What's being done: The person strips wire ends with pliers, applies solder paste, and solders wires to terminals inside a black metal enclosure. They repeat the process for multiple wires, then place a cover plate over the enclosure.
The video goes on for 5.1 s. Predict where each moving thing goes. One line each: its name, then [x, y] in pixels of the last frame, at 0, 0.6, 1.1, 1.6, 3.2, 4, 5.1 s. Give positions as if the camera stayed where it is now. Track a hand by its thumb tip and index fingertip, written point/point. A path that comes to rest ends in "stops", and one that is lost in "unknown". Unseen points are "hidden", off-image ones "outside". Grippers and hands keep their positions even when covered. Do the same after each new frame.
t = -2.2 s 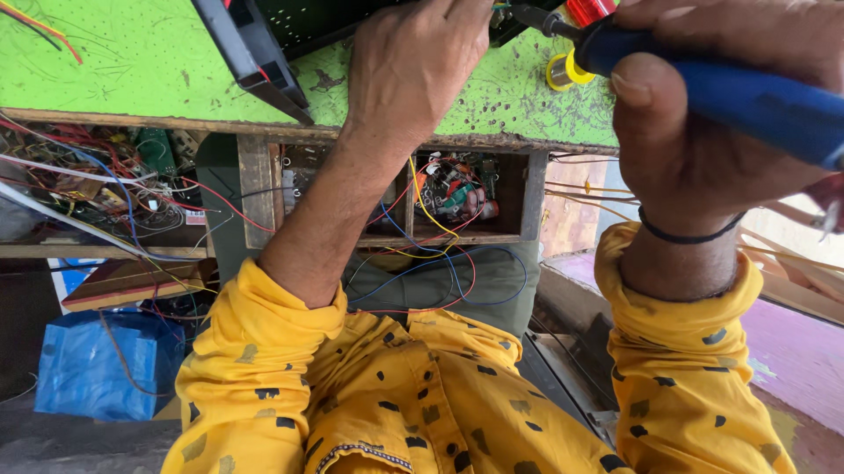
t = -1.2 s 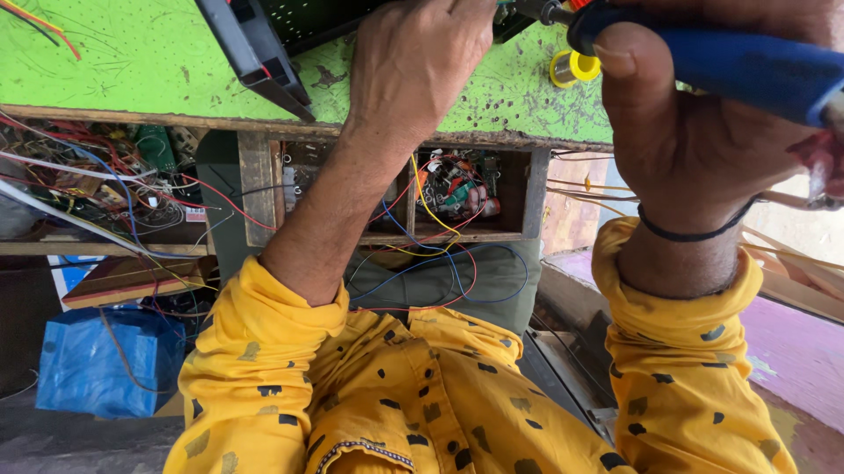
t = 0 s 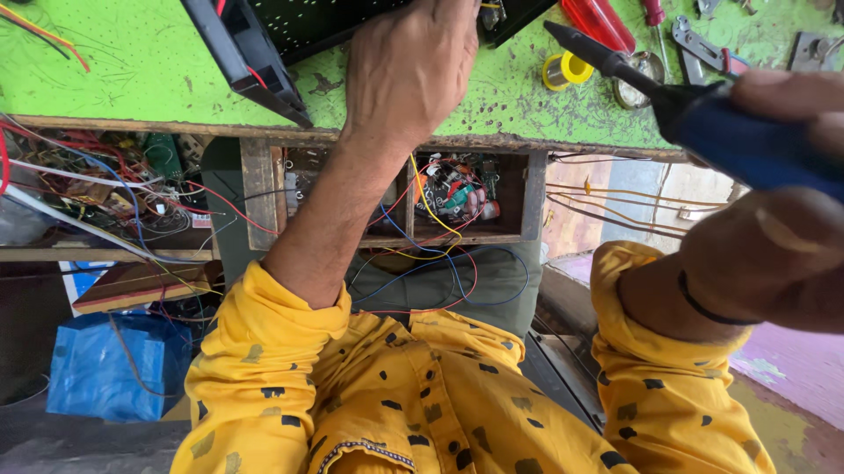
blue-handled soldering iron: [738, 136] [696, 68] [692, 60] [692, 56] hidden outside outside
black metal enclosure: [301, 26] [301, 26] [301, 26] [301, 26] [301, 26] [301, 26] outside
yellow, green and blue wire bundle: [485, 8] [492, 9] [493, 10] [492, 8] [446, 17] [402, 70] [369, 26]
left hand: [476, 13]/outside [478, 21]/outside [482, 23]/outside [478, 22]/outside [472, 15]/outside [396, 95]/[395, 97] [340, 51]/[364, 59]
right hand: [741, 162]/[788, 118] [596, 50]/[636, 4] [603, 45]/[658, 1] [600, 40]/[644, 10] outside outside outside

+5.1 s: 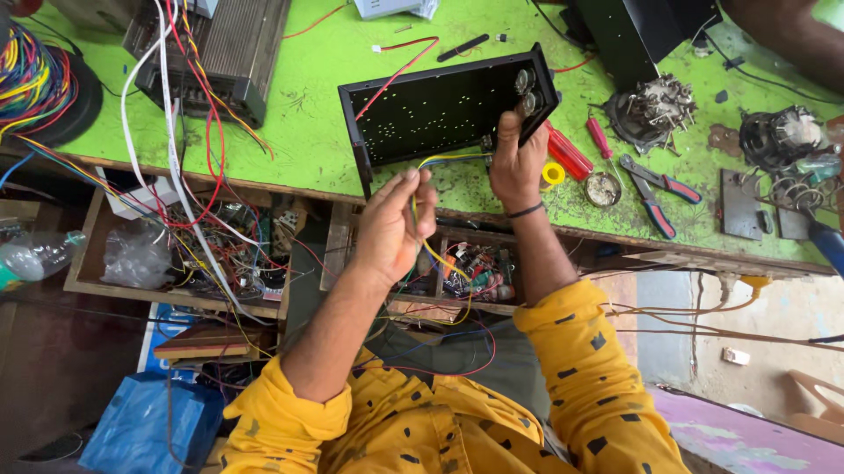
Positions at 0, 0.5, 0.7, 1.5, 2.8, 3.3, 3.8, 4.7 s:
black metal enclosure: [446, 113] [446, 106] [445, 106] [429, 119] [423, 113] [424, 103] [440, 119] [440, 119]
yellow, green and blue wire bundle: [427, 161] [424, 127] [421, 132] [411, 214] [414, 146] [407, 125] [405, 211] [440, 206]
red and black handled pliers: [653, 191] [653, 191] [653, 191] [653, 191] [653, 191] [653, 191] [653, 191] [556, 283]
left hand: [408, 173]/[421, 179] [409, 146]/[434, 143] [406, 155]/[431, 144] [378, 239]/[372, 234] [392, 160]/[402, 170] [387, 132]/[397, 145] [385, 242]/[390, 241] [426, 252]/[441, 244]
right hand: [504, 109]/[510, 97] [504, 111]/[511, 92] [503, 111]/[511, 93] [494, 120]/[498, 116] [517, 151]/[491, 118] [514, 153]/[489, 112] [586, 178]/[600, 164] [578, 274]/[550, 253]

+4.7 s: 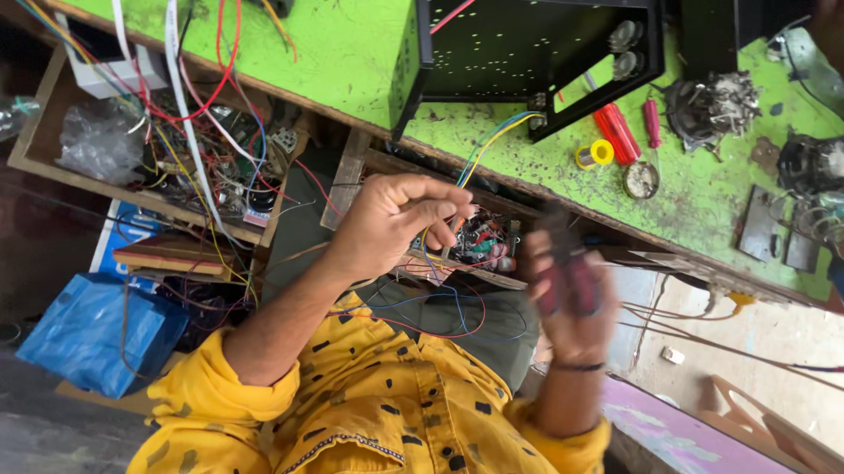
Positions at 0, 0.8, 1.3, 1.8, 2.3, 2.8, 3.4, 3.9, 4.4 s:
black metal enclosure: [521, 50] [521, 50] [521, 50] [521, 50] [521, 50] [521, 50] [521, 50] [521, 50] [472, 64]
yellow, green and blue wire bundle: [475, 158] [489, 164] [483, 160] [479, 161] [481, 165] [477, 171] [523, 95] [487, 60] [437, 70]
red and black handled pliers: [564, 263] [498, 260] [485, 257] [478, 256] [474, 265] [464, 268] [688, 179] [669, 161] [678, 164]
left hand: [449, 205]/[464, 200] [450, 241]/[499, 208] [446, 241]/[493, 207] [443, 245]/[490, 208] [441, 254]/[490, 218] [432, 265]/[483, 225] [483, 112]/[515, 79] [479, 10]/outside [396, 37]/[380, 40]
right hand: [589, 259]/[562, 231] [518, 296]/[494, 234] [500, 296]/[483, 232] [492, 292]/[476, 236] [487, 302]/[466, 262] [482, 306]/[459, 272] [658, 187]/[693, 173] [657, 162]/[692, 163] [539, 66]/[547, 14]

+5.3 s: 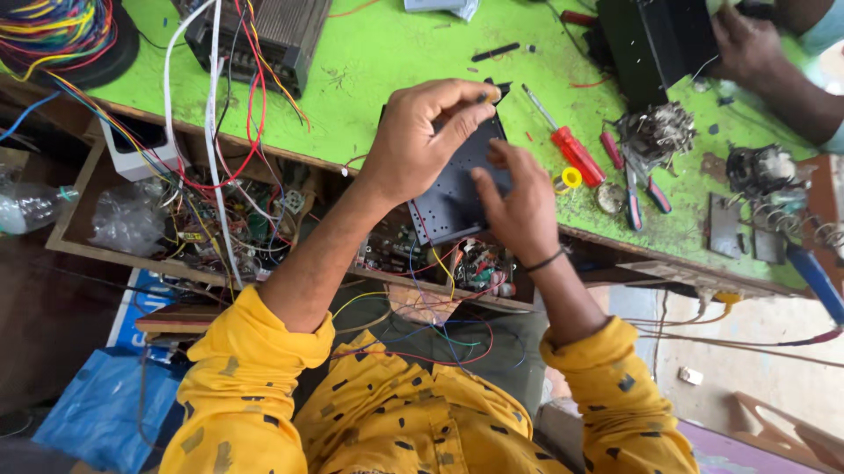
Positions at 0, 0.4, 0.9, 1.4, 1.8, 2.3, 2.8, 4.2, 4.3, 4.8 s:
black metal enclosure: [455, 178] [489, 158] [464, 160] [461, 157] [463, 158] [460, 157] [462, 156] stops
yellow, green and blue wire bundle: hidden hidden [487, 87] [487, 84] [489, 82] [486, 90] [491, 96] [495, 88] [489, 91] [506, 83]
left hand: [482, 112]/[486, 97] [533, 136]/[553, 83] [473, 82]/[481, 79] [483, 72]/[487, 66] [481, 74]/[481, 76] [477, 70]/[480, 77] [475, 81]/[481, 88] [484, 73]/[491, 81] stops
right hand: [479, 176]/[496, 150] [450, 197]/[427, 164] [463, 92]/[468, 105] [494, 90]/[498, 90] [492, 95]/[499, 96] [491, 104]/[506, 93] [496, 113]/[506, 106] [497, 89]/[493, 105] [494, 103]/[510, 84] [506, 88]/[510, 91]

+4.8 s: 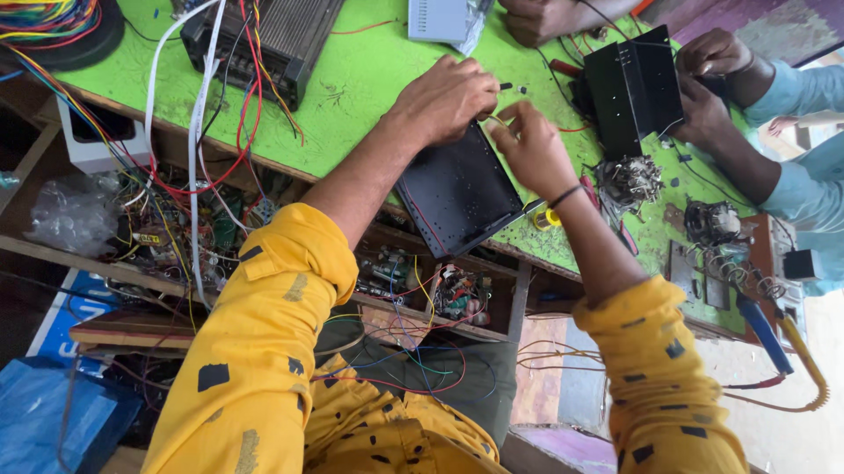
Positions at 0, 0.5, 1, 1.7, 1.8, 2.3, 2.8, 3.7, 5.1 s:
yellow, green and blue wire bundle: [496, 120] [493, 133] [492, 131] [486, 144] [487, 143] [495, 150] [499, 148] [505, 153] [519, 163]
left hand: [473, 109]/[476, 117] [478, 110]/[475, 123] [482, 110]/[479, 115] [482, 134]/[489, 133] [484, 140]/[487, 138] [487, 144]/[489, 148] [491, 146]/[497, 147] [499, 142]/[504, 141] [484, 163]/[498, 150]
right hand: [497, 125]/[499, 128] [496, 121]/[489, 142] [495, 124]/[488, 142] [491, 156]/[494, 144] [498, 159]/[500, 153] [495, 162]/[512, 145] [506, 146]/[507, 170] [507, 160]/[519, 144] [498, 160]/[496, 177]

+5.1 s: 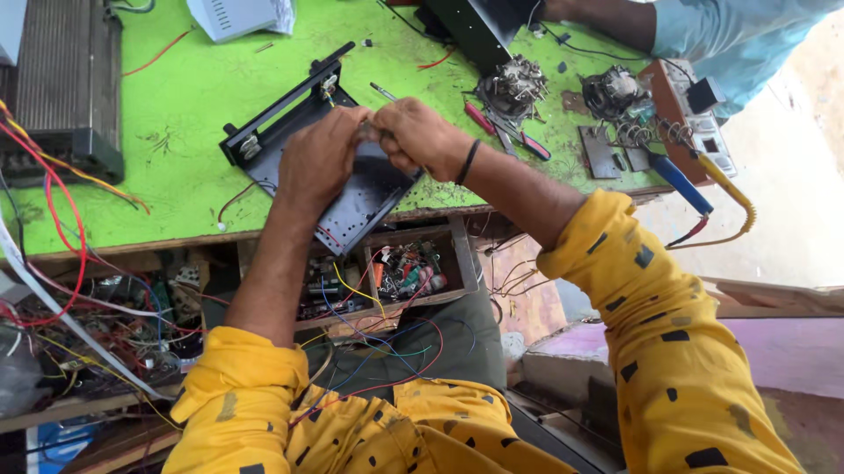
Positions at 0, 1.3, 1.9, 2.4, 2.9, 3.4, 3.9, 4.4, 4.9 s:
black metal enclosure: [346, 184] [346, 184] [346, 184] [346, 184] [346, 184] [346, 184] [296, 151] [313, 184] hidden
yellow, green and blue wire bundle: [367, 128] [369, 123] [372, 124] [367, 123] [358, 130] [294, 139] [294, 139] hidden hidden
loose coloured wire offcuts: [372, 300] [372, 300] [372, 300] [372, 300] [372, 300] [372, 300] [372, 300] [372, 300] [373, 332]
left hand: [358, 134]/[364, 115] [357, 134]/[364, 126] [355, 133]/[359, 122] [355, 133]/[359, 124] [352, 128]/[347, 124] [241, 167]/[191, 154] [319, 271]/[301, 259] [318, 328]/[297, 321] [351, 353]/[346, 353]
right hand: [370, 125]/[379, 142] [378, 147]/[376, 128] [387, 143]/[391, 134] [371, 137]/[384, 135] [368, 134]/[376, 157] [391, 163]/[402, 110] [356, 202]/[367, 180] [390, 304]/[394, 281] [399, 317]/[399, 308]

